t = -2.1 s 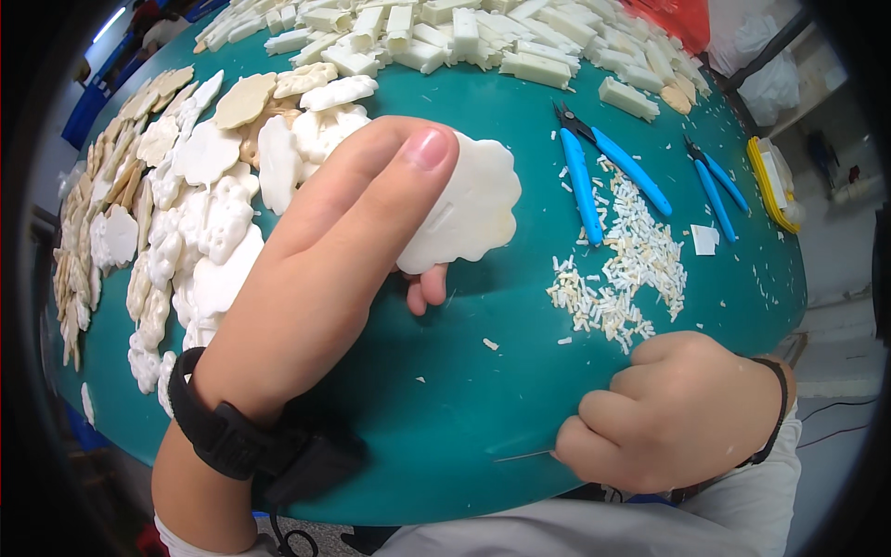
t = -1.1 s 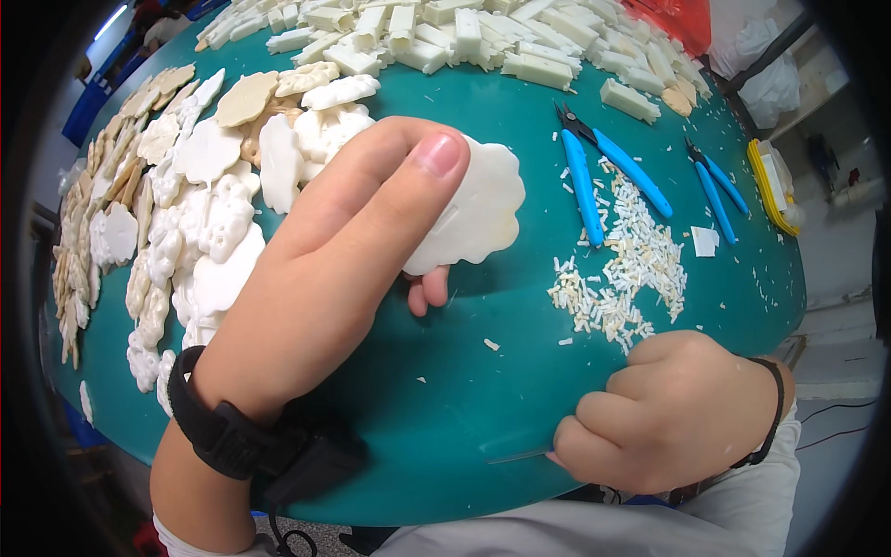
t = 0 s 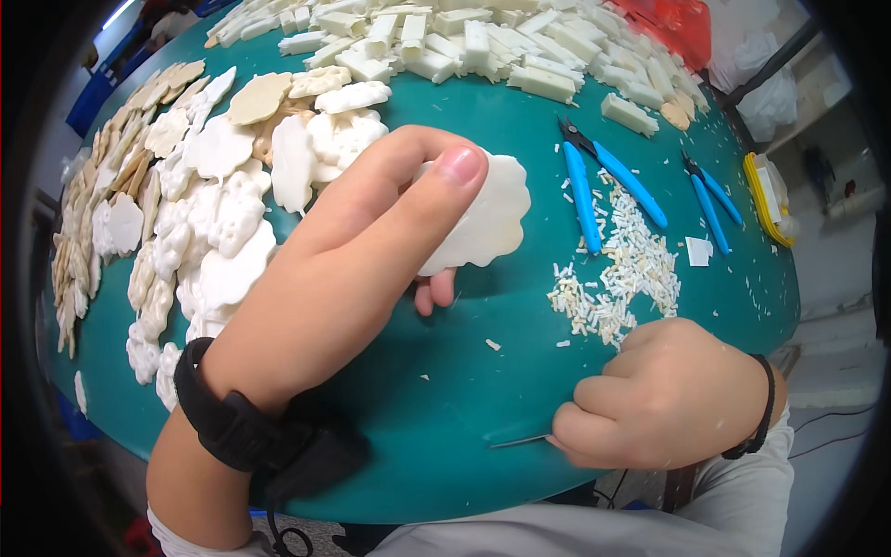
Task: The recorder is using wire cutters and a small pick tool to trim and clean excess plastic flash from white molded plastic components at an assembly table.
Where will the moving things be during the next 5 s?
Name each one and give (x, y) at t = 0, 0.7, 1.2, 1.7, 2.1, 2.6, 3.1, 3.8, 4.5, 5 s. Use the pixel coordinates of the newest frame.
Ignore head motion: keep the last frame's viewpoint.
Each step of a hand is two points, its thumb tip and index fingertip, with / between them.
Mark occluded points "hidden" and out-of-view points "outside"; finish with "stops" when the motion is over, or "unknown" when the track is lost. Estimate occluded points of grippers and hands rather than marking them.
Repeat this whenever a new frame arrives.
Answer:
hooked trimming tool with dark blue handle: (547, 437) (545, 441) (548, 438) (544, 430) (554, 422) (550, 412) (551, 411) (546, 422) stops
left hand: (457, 138)/(479, 173) (460, 139)/(482, 177) (465, 140)/(481, 177) (473, 157)/(489, 187) (487, 162)/(496, 186) (497, 165)/(503, 187) unknown
right hand: (599, 438)/(613, 423) (598, 437)/(609, 422) (599, 432)/(609, 420) (589, 427)/(604, 415) (580, 425)/(605, 409) (573, 417)/(606, 404) (571, 419)/(600, 405) (565, 423)/(597, 408) (572, 427)/(585, 409) (570, 430)/(583, 409)

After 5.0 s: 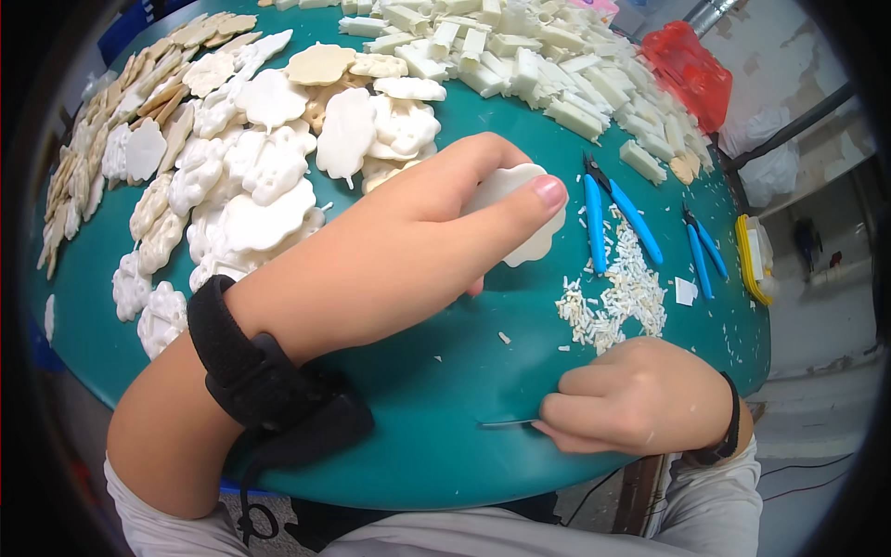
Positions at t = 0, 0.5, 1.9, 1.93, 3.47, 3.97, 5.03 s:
white scalloped plastic disc: (519, 217) (519, 217) (525, 222) (523, 220) (461, 260) (488, 238) (488, 238)
hooked trimming tool with dark blue handle: (533, 422) (533, 420) (532, 406) (530, 404) (612, 270) (602, 380) (428, 391)
left hand: (553, 188)/(532, 201) (555, 187)/(535, 201) (558, 193)/(530, 208) (558, 193)/(530, 208) (492, 260)/(467, 224) (587, 383)/(586, 367) (421, 388)/(391, 366)
right hand: (555, 433)/(571, 413) (552, 429)/(575, 412) (547, 423)/(571, 408) (545, 423)/(569, 407) (609, 266)/(583, 257) (591, 396)/(622, 398) (576, 341)/(558, 333)

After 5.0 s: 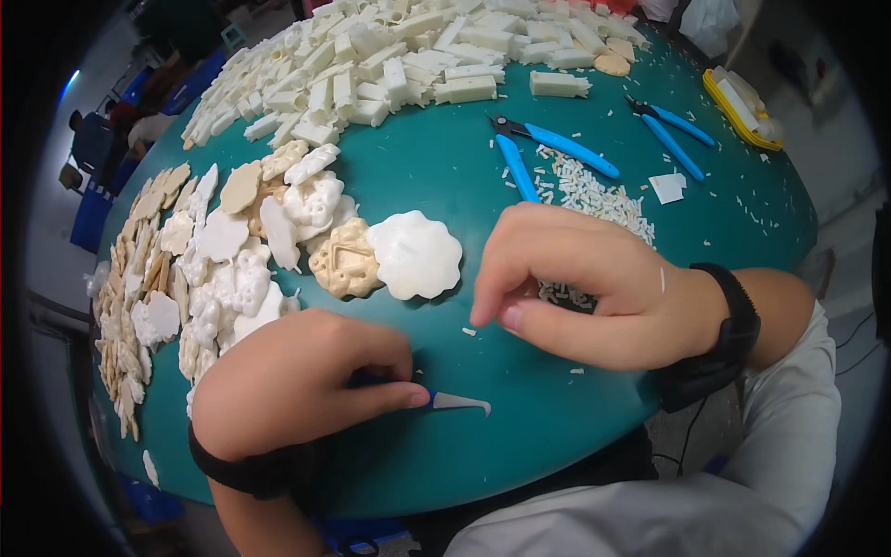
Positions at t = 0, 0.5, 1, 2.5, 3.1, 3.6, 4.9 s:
hooked trimming tool with dark blue handle: (427, 400) (416, 417) (407, 423) (373, 400) (378, 394) (368, 399) (388, 381)
left hand: (417, 400)/(391, 390) (407, 420)/(377, 409) (395, 428)/(359, 426) (364, 406)/(331, 406) (369, 399)/(333, 402) (361, 402)/(326, 402) (379, 384)/(350, 382)
right hand: (518, 312)/(489, 315) (516, 340)/(486, 343) (511, 346)/(482, 351) (512, 368)/(490, 365) (510, 373)/(489, 366) (512, 372)/(491, 365) (522, 370)/(458, 382)

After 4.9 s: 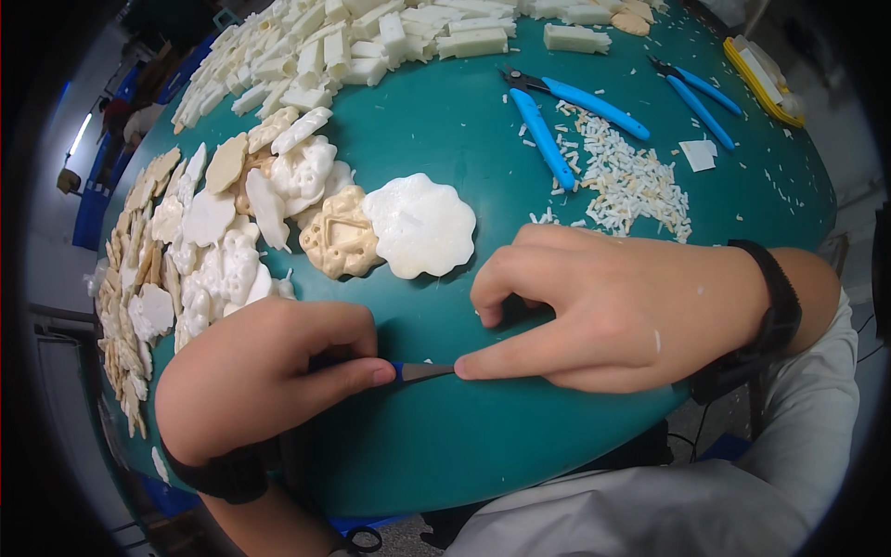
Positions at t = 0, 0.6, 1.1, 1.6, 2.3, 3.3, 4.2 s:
white scalloped plastic disc: (419, 226) (419, 226) (419, 226) (419, 226) (422, 225) (492, 302) (493, 324)
hooked trimming tool with dark blue handle: (395, 372) (395, 379) (395, 374) (396, 396) (404, 347) (386, 305) (410, 331)
left hand: (385, 376)/(353, 374) (383, 382)/(348, 380) (384, 377)/(347, 372) (385, 399)/(350, 395) (402, 364)/(364, 366) (376, 326)/(370, 300) (381, 352)/(401, 320)
right hand: (547, 357)/(476, 373) (544, 370)/(476, 381) (545, 365)/(477, 375) (551, 375)/(498, 372) (526, 297)/(465, 228) (516, 352)/(473, 237) (537, 381)/(477, 267)

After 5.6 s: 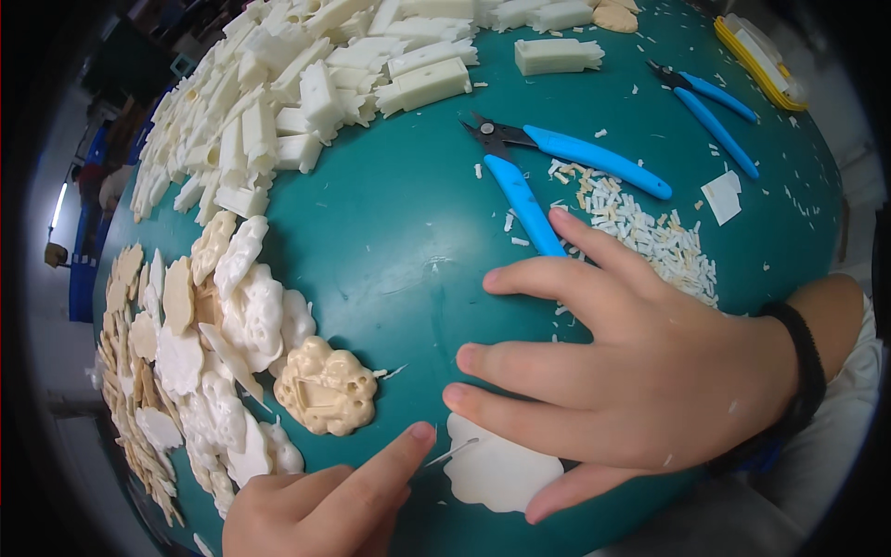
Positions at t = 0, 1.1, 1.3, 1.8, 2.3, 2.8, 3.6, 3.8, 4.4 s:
white scalloped plastic disc: (501, 461) (504, 466) (504, 468) (505, 453) (490, 413) (512, 351) (607, 466) (607, 466) (556, 449)
hooked trimming tool with dark blue handle: (422, 466) (440, 475) (424, 476) (426, 464) (395, 442) (384, 427) (483, 475) (483, 475) (497, 437)
left hand: (375, 498)/(422, 436) (386, 520)/(430, 461) (388, 510)/(418, 452) (395, 491)/(427, 432) (398, 468)/(417, 416) (376, 448)/(382, 425) (456, 493)/(437, 494) (455, 493)/(441, 494) (422, 495)/(492, 433)
right hand: (559, 497)/(485, 403) (544, 504)/(458, 433) (548, 509)/(459, 439) (546, 495)/(466, 420) (522, 463)/(455, 383) (505, 391)/(435, 356) (539, 404)/(492, 390) (588, 428)/(494, 352) (597, 449)/(503, 415)

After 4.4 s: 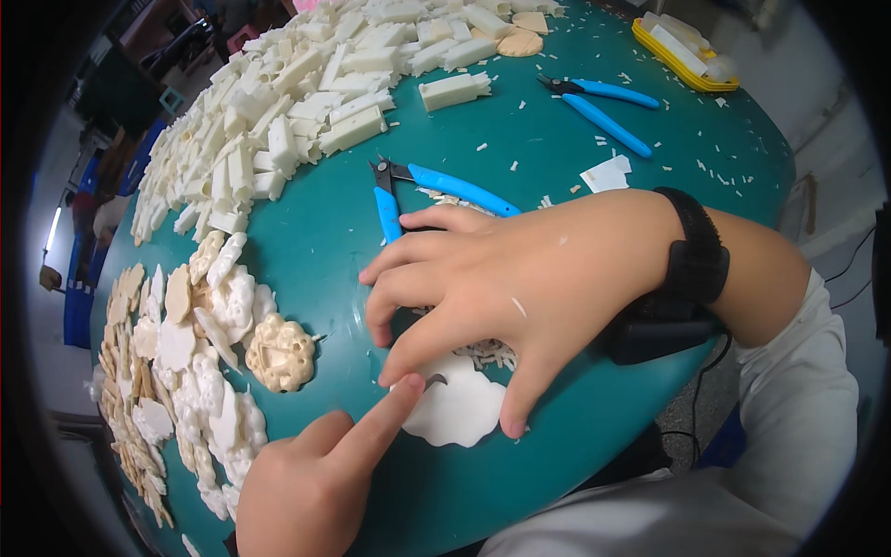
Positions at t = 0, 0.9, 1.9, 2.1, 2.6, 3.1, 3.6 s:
white scalloped plastic disc: (452, 401) (434, 386) (435, 387) (432, 389) (425, 387) (430, 394) (431, 397)
hooked trimming tool with dark blue handle: (412, 397) (370, 431) (381, 447) (376, 435) (384, 420) (387, 425) (406, 454)
left hand: (354, 448)/(405, 390) (361, 449)/(354, 430) (373, 456)/(358, 451) (373, 450)/(356, 453) (365, 445)/(371, 404) (368, 454)/(380, 410) (404, 472)/(390, 452)
right hand: (511, 416)/(416, 377) (491, 403)/(408, 358) (504, 413)/(402, 373) (507, 420)/(404, 365) (505, 414)/(399, 364) (503, 413)/(409, 369) (502, 415)/(407, 372)

